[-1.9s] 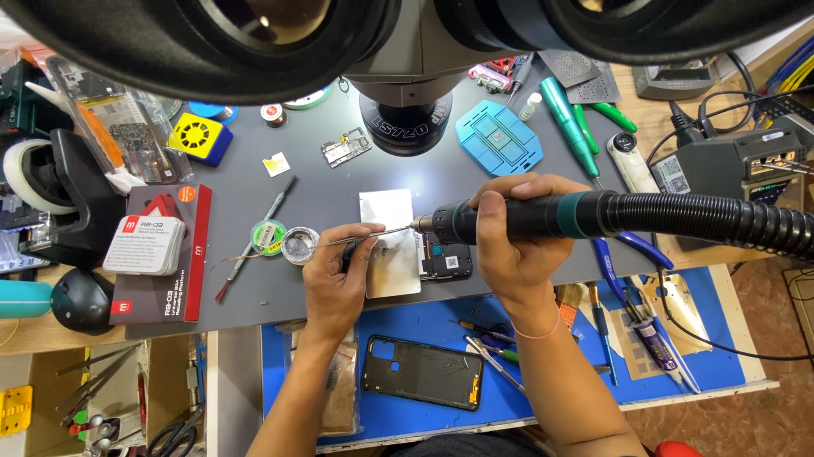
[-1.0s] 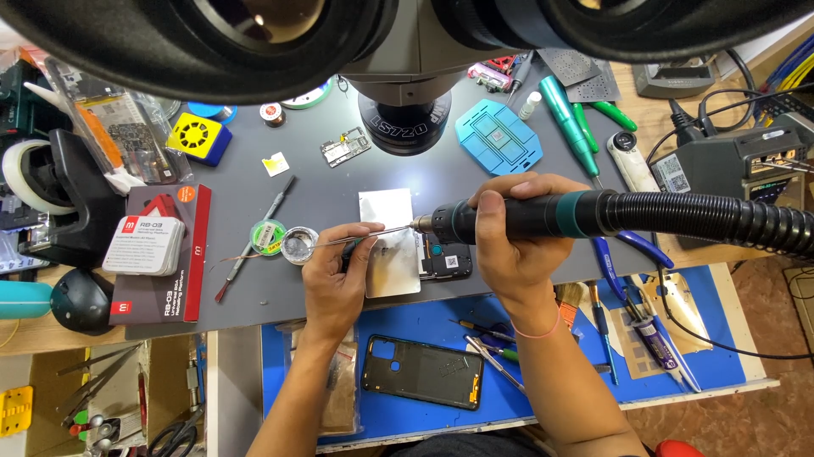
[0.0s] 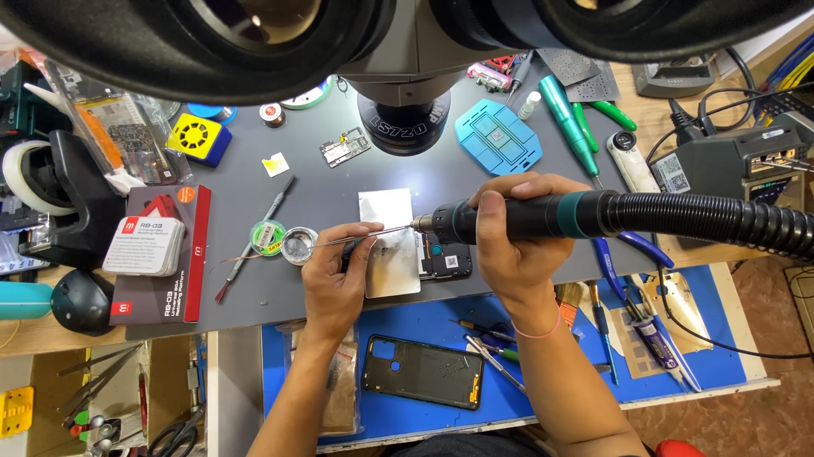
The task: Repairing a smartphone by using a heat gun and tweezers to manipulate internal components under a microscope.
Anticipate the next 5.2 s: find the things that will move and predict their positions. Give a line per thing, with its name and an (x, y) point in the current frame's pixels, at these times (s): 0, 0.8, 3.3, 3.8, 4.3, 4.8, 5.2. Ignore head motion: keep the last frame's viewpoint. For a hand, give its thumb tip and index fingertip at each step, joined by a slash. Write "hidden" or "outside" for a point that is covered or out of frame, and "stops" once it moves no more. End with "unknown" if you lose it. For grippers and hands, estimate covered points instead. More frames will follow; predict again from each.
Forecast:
black and teal heat gun: (528, 218) (530, 219) hidden hidden (733, 22) stops
straight metal tweezers: (360, 237) (360, 237) (340, 230) (388, 311) (502, 239) (487, 252) (476, 249)
left hand: (371, 238)/(369, 233) (369, 238)/(367, 233) (355, 233)/(344, 221) (410, 274)/(412, 269) (356, 234)/(362, 214) stops
right hand: (484, 188)/(515, 192) (485, 187)/(517, 191) outside (437, 275)/(428, 240) (464, 229)/(461, 219) (454, 236)/(445, 232) (445, 241)/(440, 236)

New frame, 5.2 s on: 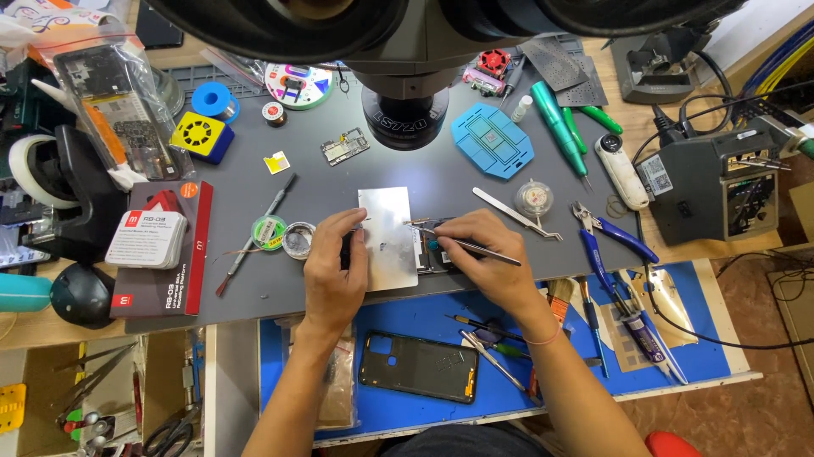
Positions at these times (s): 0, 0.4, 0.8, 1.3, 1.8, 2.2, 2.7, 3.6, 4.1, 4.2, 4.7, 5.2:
straight metal tweezers: (471, 245) (465, 246) (464, 246) (464, 246) (456, 252) (469, 247) (476, 241) (541, 228) (549, 239) (523, 249) (514, 260) (583, 246)
thin rectangular metal plate: (388, 239) (387, 239) (387, 238) (388, 238) (388, 239) (389, 236) (388, 239) (393, 238) (377, 240) (371, 238) (448, 240) (506, 223)
black smartphone with exposed battery: (425, 248) (425, 248) (425, 248) (425, 248) (425, 248) (425, 248) (425, 248) (425, 248) (425, 248) (425, 248) (425, 248) (405, 247)
left hand: (356, 232)/(362, 212) (357, 232)/(363, 212) (358, 233)/(364, 212) (358, 232)/(364, 212) (366, 235)/(371, 217) (388, 243)/(393, 240) (357, 233)/(361, 206) (398, 315)/(396, 187) (384, 309)/(381, 186) (379, 308)/(366, 182) (461, 313)/(417, 183) (389, 278)/(378, 211)
right hand: (440, 238)/(436, 233) (439, 236)/(434, 233) (438, 237)/(433, 232) (436, 237)/(432, 234) (430, 248)/(425, 242) (439, 248)/(439, 237) (442, 235)/(441, 227) (524, 218)/(495, 244) (530, 235)/(503, 256) (503, 247)/(489, 259) (485, 282)/(479, 257) (559, 243)/(560, 230)

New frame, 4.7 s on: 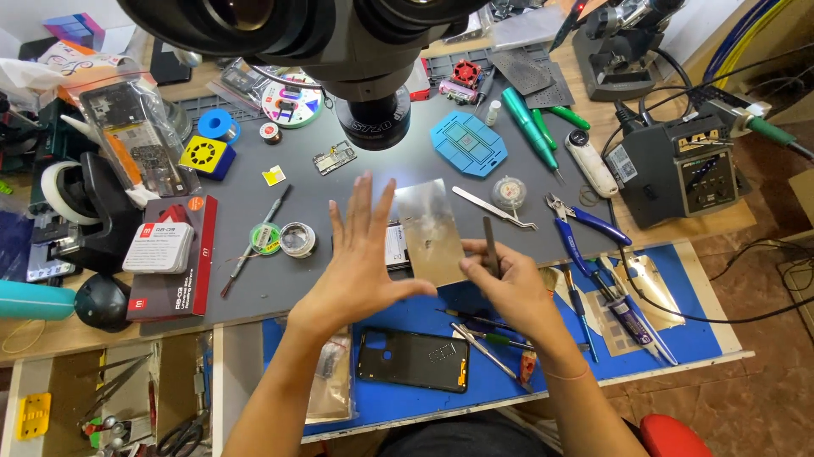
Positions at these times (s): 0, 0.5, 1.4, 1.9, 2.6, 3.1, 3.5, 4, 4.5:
straight metal tweezers: (491, 248) (553, 229) (491, 268) (562, 246) (491, 269) (478, 274) (467, 281) (469, 288) (463, 285)
thin rectangular metal plate: (430, 234) (482, 214) stops
black smartphone with exposed battery: (396, 245) (393, 244) (404, 263) (381, 252) (368, 236) stops
left hand: (441, 297)/(393, 180) (381, 275)/(367, 214) (389, 266)/(409, 246) (367, 260)/(384, 233) (399, 254)/(353, 215) (403, 258)/(346, 215) (404, 260)/(345, 215) stops
right hand: (465, 269)/(460, 248) (529, 228)/(532, 217) (469, 271)/(456, 258) (573, 242)/(537, 235) (479, 269)/(467, 242) (448, 270)/(446, 251) (433, 273)/(433, 252) (439, 279)/(438, 260) (429, 277)/(428, 258)

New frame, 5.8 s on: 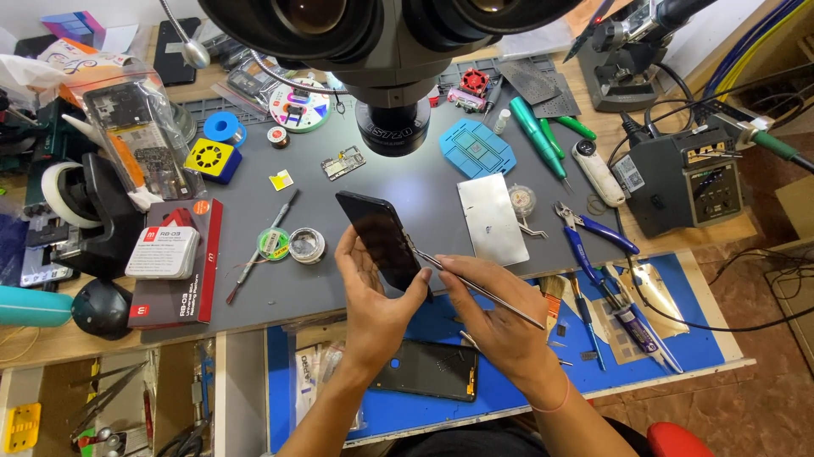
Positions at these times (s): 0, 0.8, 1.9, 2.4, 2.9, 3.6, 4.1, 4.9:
straight metal tweezers: (481, 289) (467, 309) (472, 305) (472, 306) (474, 307) (472, 307) (494, 316) (522, 310)
left hand: (427, 271)/(363, 222) (426, 274)/(366, 229) (430, 273)/(363, 227) (429, 273)/(364, 229) (431, 275)/(365, 228) (428, 272)/(365, 227) (415, 268)/(370, 218) (424, 273)/(382, 221)
right hand: (445, 281)/(444, 264) (436, 297)/(434, 276) (440, 293)/(442, 272) (441, 293)/(444, 274) (441, 295)/(444, 274) (440, 293)/(442, 272) (463, 299)/(464, 281) (499, 286)/(498, 274)

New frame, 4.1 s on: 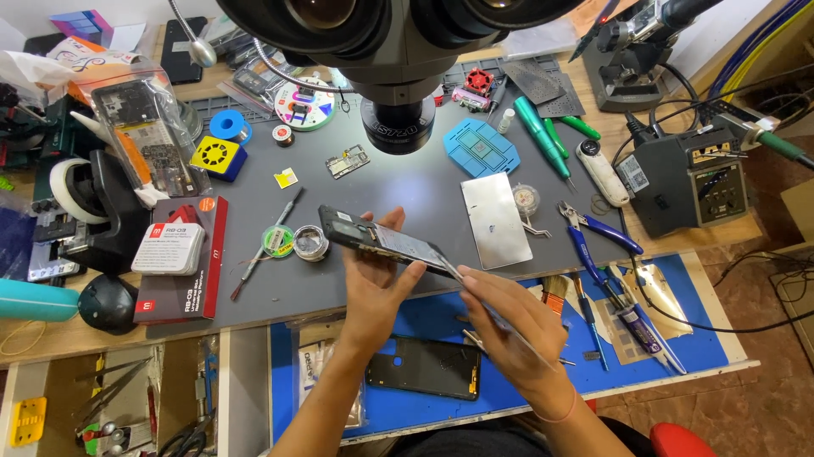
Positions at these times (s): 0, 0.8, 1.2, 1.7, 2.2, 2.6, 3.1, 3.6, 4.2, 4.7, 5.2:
straight metal tweezers: (496, 314) (524, 308) (514, 276) (471, 259) (473, 247) (458, 229) (634, 254) (542, 246) (536, 279) (529, 271) (526, 272)
thin rectangular metal plate: (496, 221) (496, 221) (496, 221) (496, 221) (496, 221) (496, 221) (496, 221) (494, 221) (459, 284) (452, 293) (450, 291)
black smartphone with exposed battery: (388, 244) (396, 250) (398, 251) (409, 273) (420, 279) (408, 262) (385, 211) (387, 210) (391, 210) (403, 217) (404, 217)
left hand: (418, 266)/(373, 216) (427, 271)/(385, 219) (434, 274)/(385, 220) (436, 323)/(417, 240) (384, 322)/(382, 247) (383, 310)/(373, 228) (384, 265)/(332, 199) (391, 260)/(338, 202) (397, 260)/(353, 220) (400, 275)/(362, 231) (400, 276)/(363, 229)
right hand: (465, 297)/(466, 279) (501, 285)/(500, 272) (488, 268)/(486, 246) (444, 323)/(448, 248) (461, 309)/(445, 243) (443, 287)/(426, 220) (637, 237)/(579, 224) (527, 245)/(523, 253) (506, 274)/(493, 283) (497, 278)/(488, 285) (494, 274)/(484, 281)

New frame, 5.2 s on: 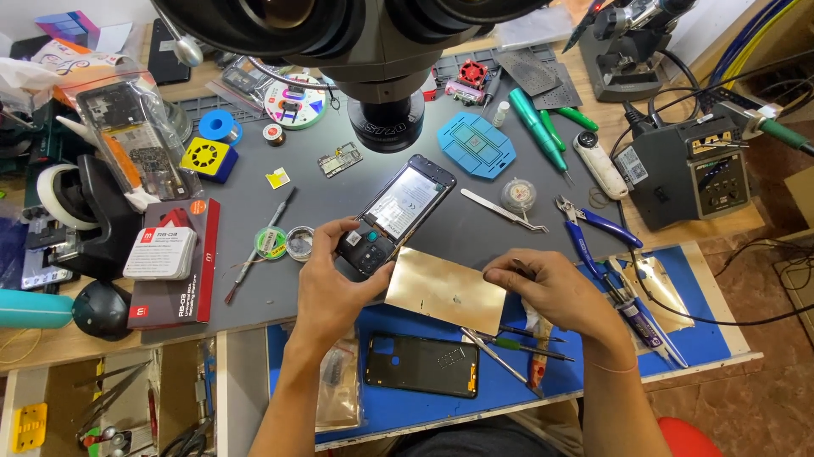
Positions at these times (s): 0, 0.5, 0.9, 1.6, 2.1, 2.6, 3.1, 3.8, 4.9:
straight metal tweezers: (523, 269) (520, 267) (506, 258) (495, 256) (476, 257) hidden hidden hidden (541, 241)
thin rectangular metal plate: (445, 291) (443, 290) (440, 282) (435, 275) (428, 271) (425, 268) (421, 269) (436, 275) (430, 266)
black smartphone with exposed battery: (397, 216) (396, 214) (392, 216) (395, 216) (392, 215) (392, 217) (393, 218) (393, 224) (386, 238)
left hand: (394, 276)/(355, 229) (395, 275)/(356, 228) (393, 267)/(355, 229) (393, 261)/(354, 256) (390, 261)/(360, 257) (387, 273)/(365, 256) (386, 289)/(363, 237) (394, 309)/(370, 244) (355, 258)/(399, 203)
right hand: (490, 272)/(480, 279) (488, 270)/(478, 277) (482, 257)/(471, 271) (481, 259)/(474, 274) (459, 262)/(469, 256) (430, 308)/(450, 253) (429, 310)/(451, 253) (427, 201)/(437, 221) (467, 294)/(444, 244)

